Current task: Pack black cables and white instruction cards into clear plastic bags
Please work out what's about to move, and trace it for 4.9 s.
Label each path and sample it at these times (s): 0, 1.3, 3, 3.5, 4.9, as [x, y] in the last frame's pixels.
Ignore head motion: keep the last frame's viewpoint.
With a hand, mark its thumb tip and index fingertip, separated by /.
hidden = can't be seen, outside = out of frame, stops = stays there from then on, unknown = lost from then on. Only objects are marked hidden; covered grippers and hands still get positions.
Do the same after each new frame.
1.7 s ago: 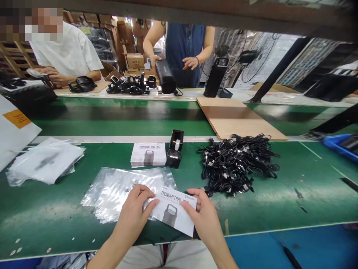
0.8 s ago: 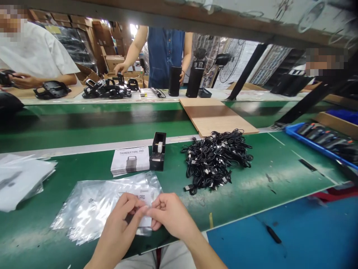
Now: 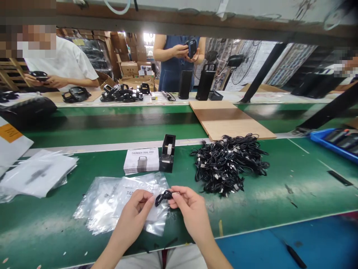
white instruction card: [134, 203] [138, 205] [122, 211] [131, 221] [147, 193]
clear plastic bag: [137, 205] [141, 209] [121, 223] [130, 224] [145, 201]
coiled black cable: [164, 197] [137, 205] [112, 221] [128, 227] [143, 203]
right hand: [174, 191]/[171, 189] [143, 187]/[143, 188] [128, 205]/[136, 200] [153, 219]/[158, 217] [170, 164]/[170, 162]

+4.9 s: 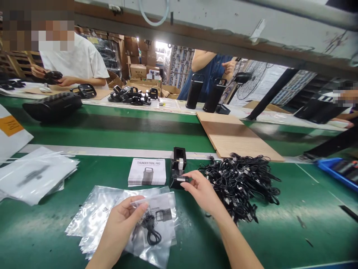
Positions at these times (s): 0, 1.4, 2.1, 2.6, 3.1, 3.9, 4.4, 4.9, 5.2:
white instruction card: [148, 170] [148, 170] [143, 174] [148, 174] [144, 177] [188, 216] [191, 225] [184, 221] [186, 224]
clear plastic bag: hidden hidden hidden hidden hidden [135, 226] [133, 215] [133, 217] [129, 216]
right hand: [181, 182]/[180, 178] [157, 225]/[161, 233] [149, 181]/[149, 179] [164, 187]/[166, 185] [157, 184]/[157, 186] [200, 223]/[197, 223] [208, 235]/[213, 246] [196, 231]/[198, 247] [199, 236]/[201, 248]

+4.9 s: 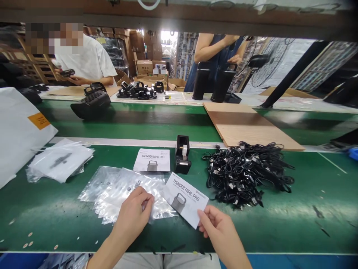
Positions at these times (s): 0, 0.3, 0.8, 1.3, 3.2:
white instruction card: [185, 200] [188, 202] [185, 199] [176, 218] [132, 198]
clear plastic bag: [140, 194] [136, 194] [138, 195] [131, 195] [137, 202]
right hand: [196, 209]/[199, 222] [199, 213]/[202, 224] [197, 210]/[197, 221] [188, 226]/[193, 240] [185, 194]/[184, 189]

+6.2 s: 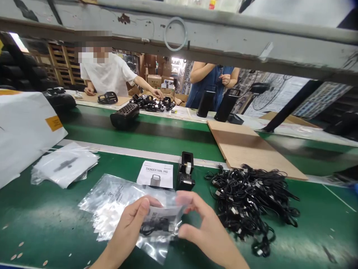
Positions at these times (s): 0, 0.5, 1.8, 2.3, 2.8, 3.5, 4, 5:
white instruction card: [161, 220] [164, 219] [161, 210] hidden hidden hidden hidden hidden
clear plastic bag: [159, 226] [163, 226] [161, 215] hidden hidden hidden hidden hidden
coiled black cable: [156, 226] [160, 234] [160, 221] hidden hidden hidden hidden hidden
white instruction card: [156, 175] [156, 175] [156, 175] [156, 175] [149, 179] [199, 227] [195, 234] [186, 261]
left hand: [149, 197]/[159, 210] [155, 206]/[160, 207] [160, 201]/[157, 211] unknown
right hand: [179, 221]/[179, 198] [187, 208]/[174, 207] [175, 207]/[175, 222] [162, 209]/[162, 203] [160, 183]/[162, 186] [215, 232]/[214, 240] [210, 246]/[210, 257] [201, 267]/outside

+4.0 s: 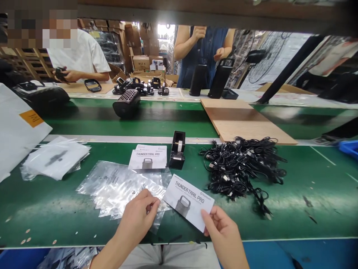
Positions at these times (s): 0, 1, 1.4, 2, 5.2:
white instruction card: [188, 203] [183, 225] [188, 220] [181, 215] [132, 213]
clear plastic bag: [129, 196] [130, 197] [132, 198] [137, 198] [140, 206]
left hand: [159, 200]/[158, 214] [163, 208]/[159, 204] [160, 206]/[161, 203] [166, 208]/[164, 211] [147, 201]/[156, 186]
right hand: [201, 209]/[202, 219] [195, 226]/[200, 242] [201, 229]/[200, 239] [195, 219]/[198, 231] [131, 243]/[143, 234]

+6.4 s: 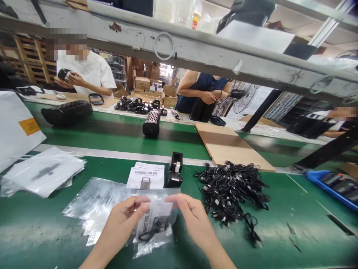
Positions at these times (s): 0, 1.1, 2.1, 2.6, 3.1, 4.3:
white instruction card: [155, 223] [148, 216] [145, 220] hidden hidden hidden
clear plastic bag: [155, 224] [149, 222] [145, 222] hidden hidden hidden
coiled black cable: [153, 229] [147, 225] [143, 225] hidden hidden hidden
pile of clear plastic bags: [101, 208] [101, 208] [101, 208] [101, 208] [114, 219] [141, 209]
left hand: [148, 203]/[150, 202] [143, 201]/[135, 218] [137, 208]/[138, 214] unknown
right hand: [174, 199]/[165, 200] [177, 173]/[174, 178] [147, 225]/[156, 237] unknown

